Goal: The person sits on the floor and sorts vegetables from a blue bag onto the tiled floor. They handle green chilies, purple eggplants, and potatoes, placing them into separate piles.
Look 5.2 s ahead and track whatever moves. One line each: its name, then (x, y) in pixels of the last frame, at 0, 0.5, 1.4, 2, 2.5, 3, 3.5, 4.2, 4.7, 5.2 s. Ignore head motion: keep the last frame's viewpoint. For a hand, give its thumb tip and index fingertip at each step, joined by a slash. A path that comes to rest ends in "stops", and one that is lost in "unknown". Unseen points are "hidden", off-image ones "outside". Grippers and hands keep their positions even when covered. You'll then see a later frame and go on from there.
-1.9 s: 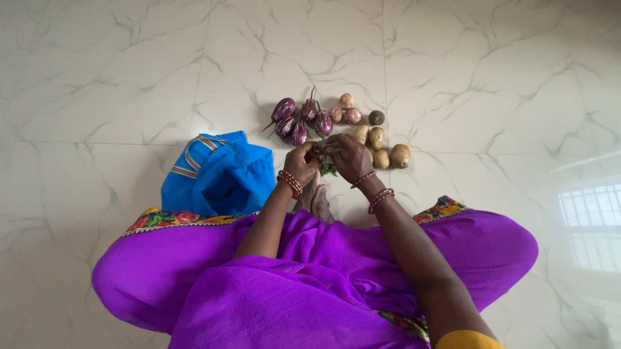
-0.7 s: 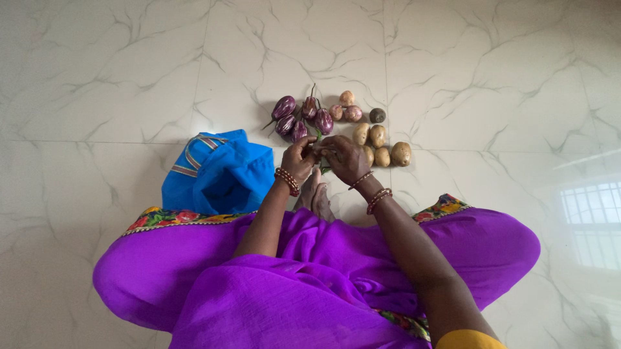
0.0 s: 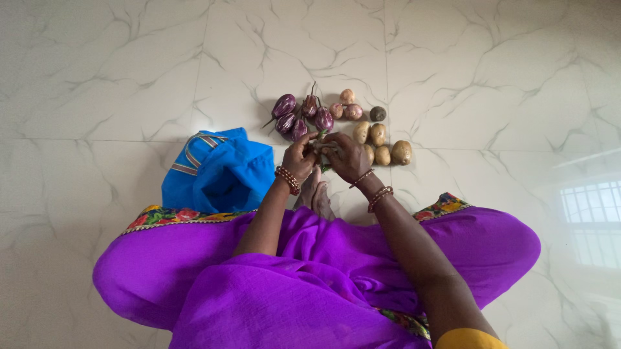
small bunch of chili stems: (327, 146) (327, 148) (324, 149) (325, 148) (334, 139) (325, 146) (325, 148) (360, 126) stops
left hand: (315, 152)/(319, 134) (314, 152)/(318, 127) (309, 154)/(316, 134) (313, 152)/(318, 143) (320, 156)/(319, 150) (313, 155)/(311, 147) (314, 155)/(314, 150) (313, 149)/(316, 145) (314, 157)/(317, 152) (305, 155)/(305, 151)
right hand: (324, 148)/(325, 141) (324, 152)/(325, 142) (320, 155)/(323, 145) (321, 153)/(325, 144) (331, 144)/(336, 134) (325, 150)/(326, 142) (325, 152)/(326, 145) (359, 130)/(363, 123) stops

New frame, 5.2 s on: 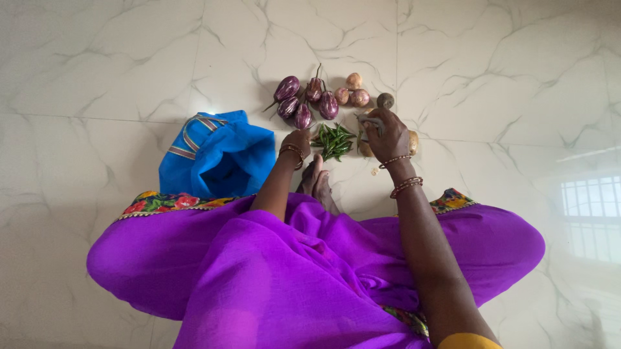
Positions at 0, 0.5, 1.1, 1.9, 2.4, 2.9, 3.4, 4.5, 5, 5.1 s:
handful of green chilies: hidden hidden hidden hidden hidden (251, 155) (331, 125) (325, 131) (331, 134) (327, 132)
small bunch of chili stems: (369, 119) (371, 117) (369, 119) (363, 120) (359, 123) (361, 121) (338, 131) (334, 136) (346, 127) (338, 132)
left hand: (307, 143)/(308, 139) (263, 157)/(254, 164) (229, 150)/(218, 119) (229, 179)/(227, 166) (233, 181)/(233, 176) (249, 158)/(252, 158) (333, 127)/(335, 118) (327, 132)/(327, 126) (336, 137)/(335, 128) (331, 134)/(331, 125)
right hand: (367, 123)/(372, 115) (370, 121)/(376, 113) (367, 123)/(372, 114) (363, 124)/(367, 116) (359, 127)/(362, 118) (359, 125)/(364, 117) (342, 135)/(342, 123) (334, 137)/(332, 130) (345, 129)/(348, 121) (339, 134)/(341, 126)

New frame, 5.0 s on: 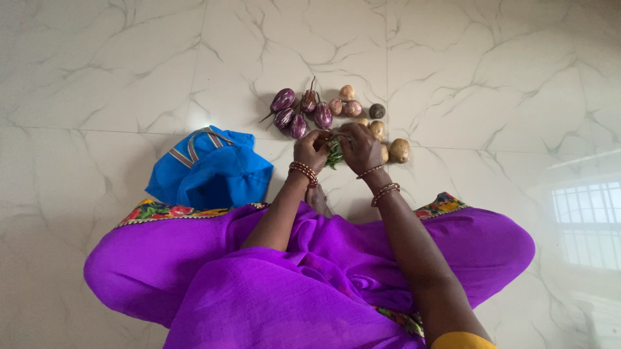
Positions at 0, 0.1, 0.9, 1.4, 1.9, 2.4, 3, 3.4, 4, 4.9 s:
small bunch of chili stems: (340, 135) (332, 140) (328, 141) (339, 133) (337, 137) (331, 141) stops
right hand: (339, 137)/(342, 129) (334, 141)/(335, 134) (332, 143)/(332, 135) (339, 136)/(341, 128) (336, 140)/(338, 132) stops

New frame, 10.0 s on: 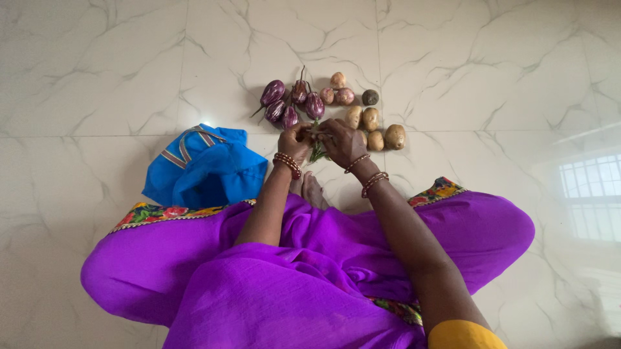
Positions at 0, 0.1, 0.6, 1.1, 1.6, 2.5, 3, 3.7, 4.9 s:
small bunch of chili stems: (320, 134) (320, 134) (326, 128) (323, 130) (317, 135) (325, 124) (319, 131) (319, 130) (328, 122)
right hand: (322, 136)/(321, 130) (319, 137)/(319, 130) (326, 130)/(327, 124) (324, 132)/(324, 125) (318, 138)/(316, 131) (326, 128)/(327, 122) (320, 134)/(318, 128) (323, 133)/(320, 127) (329, 126)/(330, 117)

